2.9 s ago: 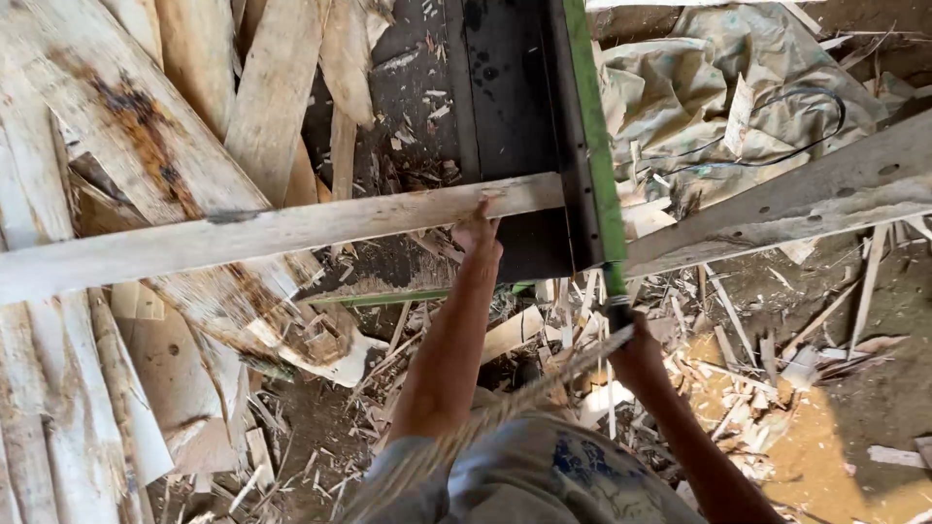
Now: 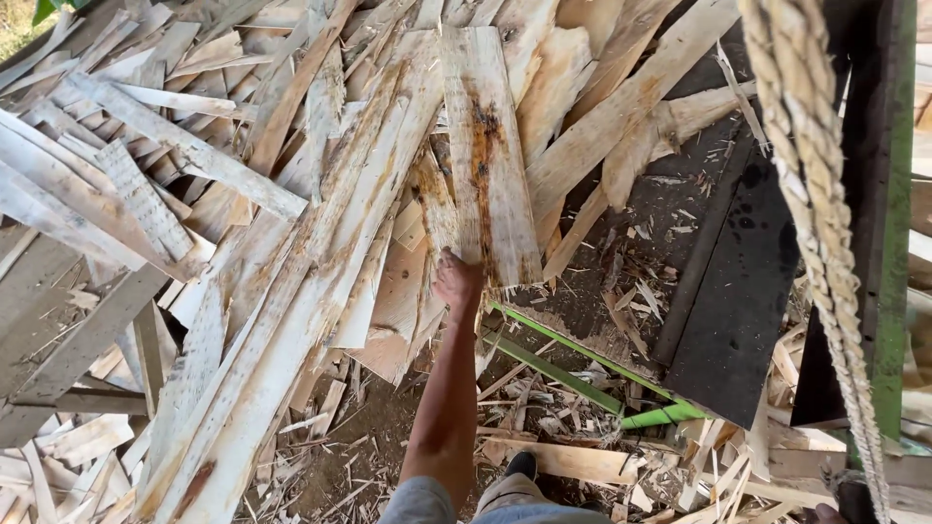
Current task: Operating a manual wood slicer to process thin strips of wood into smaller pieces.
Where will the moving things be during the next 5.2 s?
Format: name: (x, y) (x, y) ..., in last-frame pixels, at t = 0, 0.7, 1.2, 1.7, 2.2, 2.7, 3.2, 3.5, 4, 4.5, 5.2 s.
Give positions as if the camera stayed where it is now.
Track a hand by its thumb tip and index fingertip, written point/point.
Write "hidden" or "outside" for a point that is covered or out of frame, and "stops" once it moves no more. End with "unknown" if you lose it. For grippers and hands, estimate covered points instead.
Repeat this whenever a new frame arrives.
green slicer blade arm with black handle: (878, 247) (878, 247) (878, 247) (878, 247) (878, 247) outside outside outside outside outside (891, 320)
wood sheet with dark orange stain: (488, 153) (501, 164) (576, 282) (602, 287) (596, 296) (594, 281) (596, 290) (594, 288) (593, 277) stops
left hand: (487, 267)/(455, 260) (522, 268)/(512, 253) (569, 335)/(563, 336) (605, 277)/(603, 271) (592, 291)/(587, 293) (608, 287)/(601, 287) (606, 298)/(603, 302) (607, 308)/(607, 307) (595, 293)/(599, 295) (566, 271)/(574, 265) (579, 268)/(583, 276)
right hand: (870, 488)/(885, 501) (722, 492)/(705, 478) (643, 452)/(640, 448) (752, 521)/(764, 511) (846, 485)/(839, 457) outside/(868, 509) outside/(925, 500) outside/(813, 510) outside/(876, 507) outside/(866, 504) (785, 519)/(815, 499)

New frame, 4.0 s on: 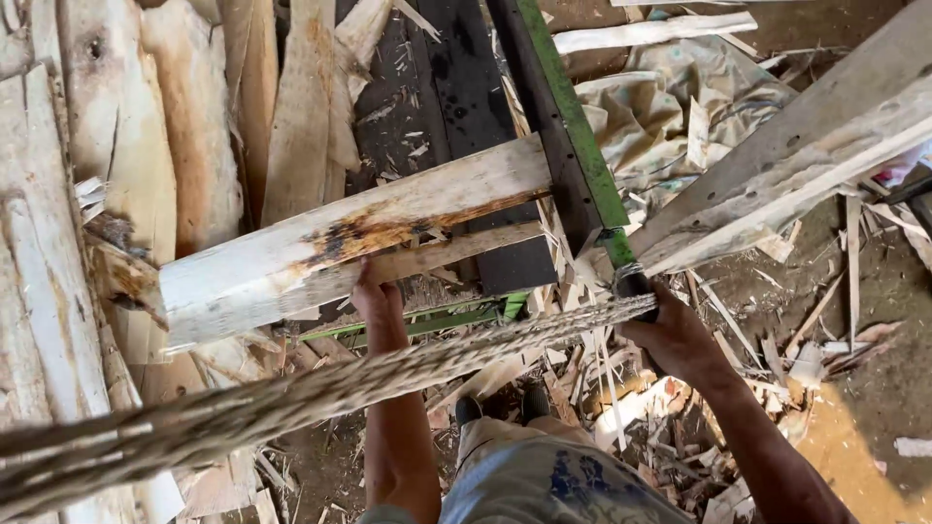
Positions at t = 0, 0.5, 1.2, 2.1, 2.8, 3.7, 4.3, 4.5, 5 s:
green slicer blade arm with black handle: (578, 138) (575, 144) (531, 155) (552, 147) stops
wood sheet with dark orange stain: (361, 240) (356, 246) (351, 246) (294, 243) (476, 210) (480, 204) (462, 192) (463, 199) (469, 193)
left hand: (363, 261)/(369, 258) (309, 269)/(316, 255) (319, 257)/(331, 261) (333, 250)/(330, 239) (446, 297)/(425, 281) (471, 318)/(460, 307) (469, 329)/(464, 320) (480, 331)/(471, 318) (479, 331)/(469, 322)
right hand: (621, 330)/(627, 291) (615, 332)/(622, 293) (590, 343)/(603, 307) (500, 369)/(513, 317) (504, 342)/(504, 325) (529, 345)/(521, 330) (555, 328)/(552, 325) (503, 369)/(501, 358) (507, 348)/(498, 342)

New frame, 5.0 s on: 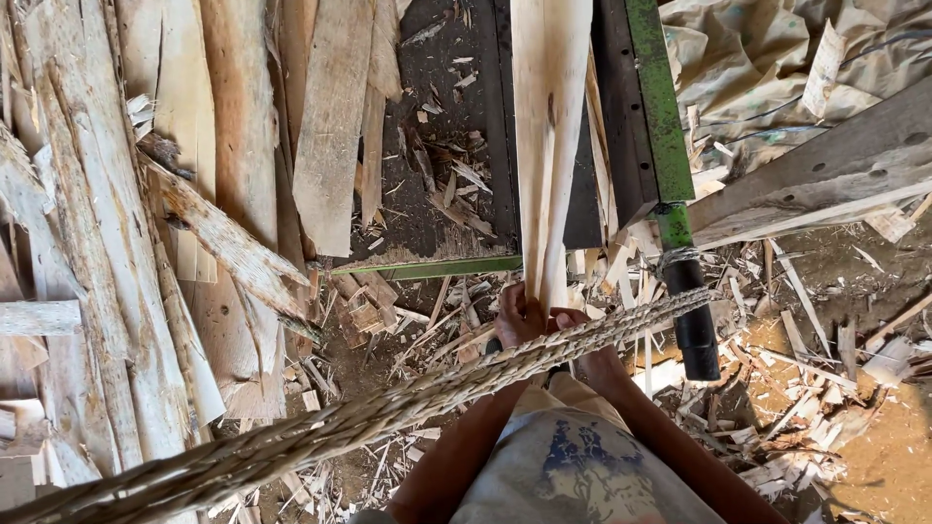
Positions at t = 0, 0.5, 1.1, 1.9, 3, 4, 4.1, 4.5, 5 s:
green slicer blade arm with black handle: (654, 109) (654, 109) (654, 109) (640, 110) (643, 125) (640, 117) (638, 119) (636, 52) (615, 89)
wood sheet with dark orange stain: (548, 146) (555, 160) (540, 162) (563, 148) (540, 152) (555, 142) (558, 146) (543, 144) (565, 160)
left hand: (533, 297)/(524, 286) (534, 307)/(529, 298) (528, 290)/(516, 280) (549, 260)/(546, 248) (557, 249)/(547, 232) (541, 255)/(530, 239) (541, 253)/(532, 236) (524, 272)/(517, 252) (550, 261)/(544, 239)
right hand: (560, 320)/(551, 311) (586, 334)/(591, 314) (653, 300)/(654, 297) (648, 336)/(664, 281) (552, 349)/(557, 321) (655, 338)/(672, 273) (638, 343)/(673, 273) (659, 309)/(692, 242) (633, 320)/(667, 264)

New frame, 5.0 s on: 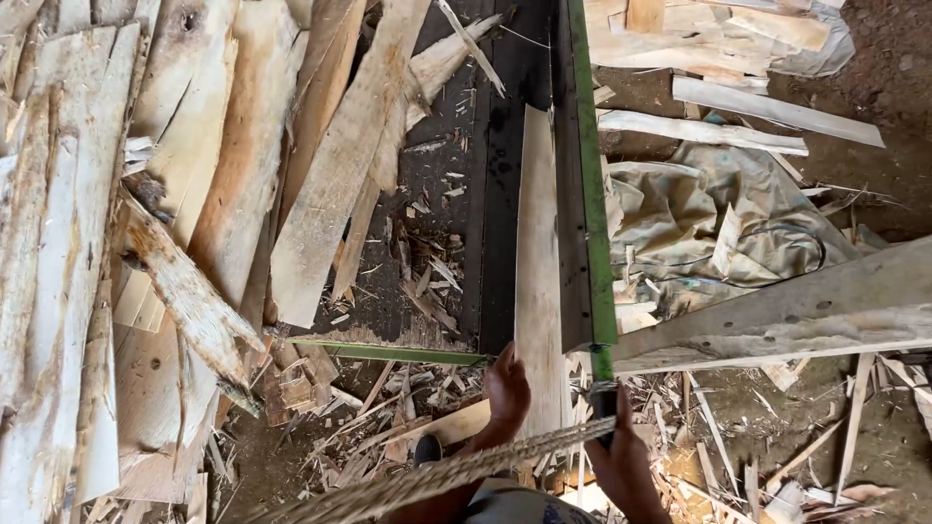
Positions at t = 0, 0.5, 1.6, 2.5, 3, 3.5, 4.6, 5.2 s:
green slicer blade arm with black handle: (588, 218) (601, 205) (599, 226) (620, 228) (622, 227) (617, 222) (610, 232) (611, 222)
wood sheet with dark orange stain: (539, 269) (529, 231) (528, 232) (544, 254) (555, 222) (554, 209) (459, 215) (352, 230)
left hand: (516, 362)/(512, 339) (508, 318)/(504, 300) (503, 321)/(510, 306) (536, 343)/(519, 307) (544, 300)/(530, 268) (547, 287)/(532, 254) (473, 329)/(468, 308) (407, 343)/(403, 333)
right hand: (592, 434)/(625, 383) (642, 424)/(671, 351) (605, 439)/(623, 396) (617, 434)/(647, 385) (624, 434)/(652, 383) (623, 421)/(649, 380) (600, 427)/(622, 396) (626, 432)/(624, 422)

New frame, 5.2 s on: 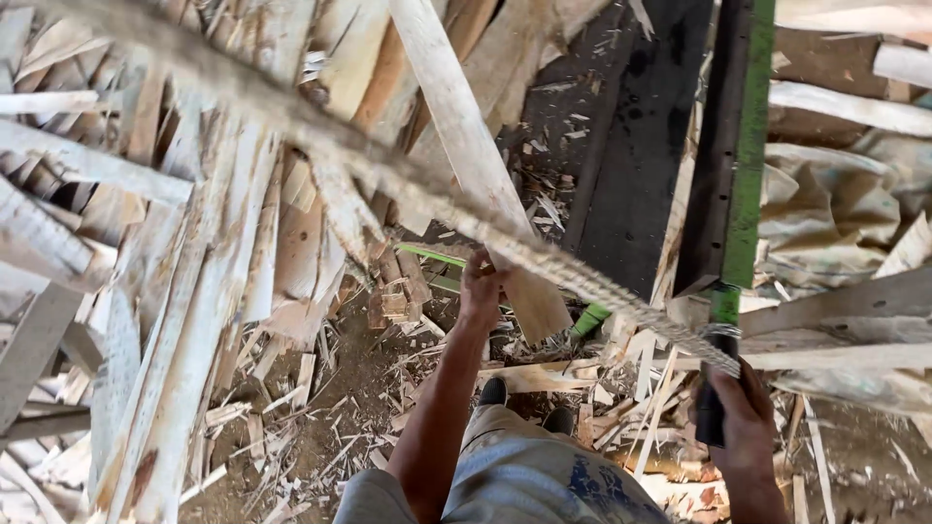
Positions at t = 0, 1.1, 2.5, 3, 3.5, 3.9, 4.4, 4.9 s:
green slicer blade arm with black handle: (735, 167) hidden hidden (758, 156) stops
wood sheet with dark orange stain: (473, 160) (125, 227) outside outside outside outside outside hidden
long tan wood strip with ragged edge: (502, 80) (502, 80) (502, 80) (502, 80) (508, 57) (520, 40) (632, 121) (660, 156)
left hand: (506, 261)/(504, 253) (154, 342)/(170, 324) (315, 277)/(302, 257) (326, 265)/(325, 246) (338, 275)/(340, 259) (346, 278)/(352, 259) (543, 268)/(548, 257) (606, 339)/(597, 302)
right hand: (702, 375)/(700, 372) (244, 297)/(257, 256) (400, 244)/(406, 250) (355, 249)/(371, 262) (408, 245)/(428, 194) (433, 209)/(447, 172) (570, 304)/(568, 299) (604, 374)/(604, 362)

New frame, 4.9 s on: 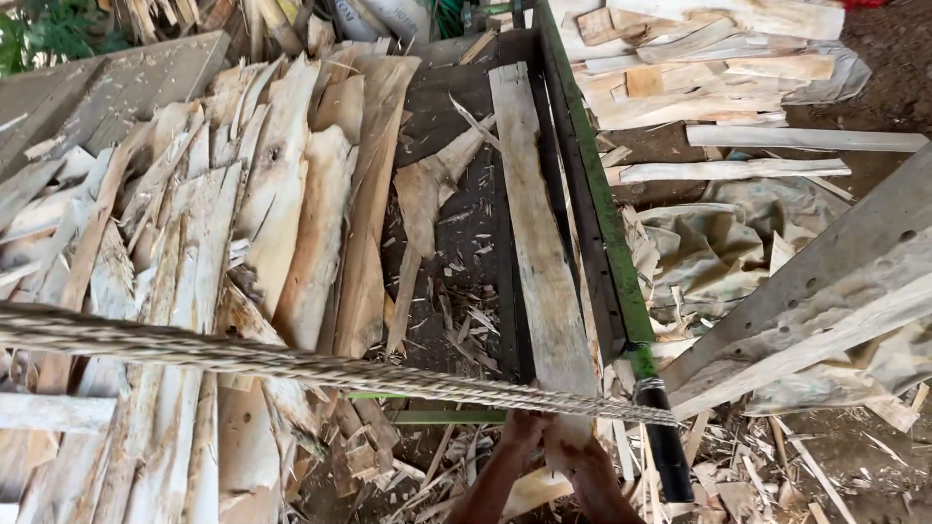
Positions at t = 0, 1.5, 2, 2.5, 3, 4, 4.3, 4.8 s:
green slicer blade arm with black handle: (609, 233) (590, 237) (579, 255) (591, 255) (585, 261) (582, 268) (586, 258) (564, 236)
long tan wood strip with ragged edge: (539, 240) (509, 258) (498, 258) (515, 247) (510, 251) (498, 251) (503, 254) (429, 279)
left hand: (554, 416)/(535, 382) (558, 435)/(530, 398) (549, 436)/(528, 398) (561, 405)/(541, 368) (554, 386)/(536, 354) (530, 418)/(512, 388) (530, 375)/(524, 364) (510, 383)/(508, 376)
right hand: (563, 453)/(561, 440) (623, 441)/(635, 405) (607, 452)/(617, 428) (620, 447)/(639, 419) (630, 441)/(634, 418) (625, 460)/(637, 435) (620, 452)/(637, 428) (616, 482)/(611, 439)

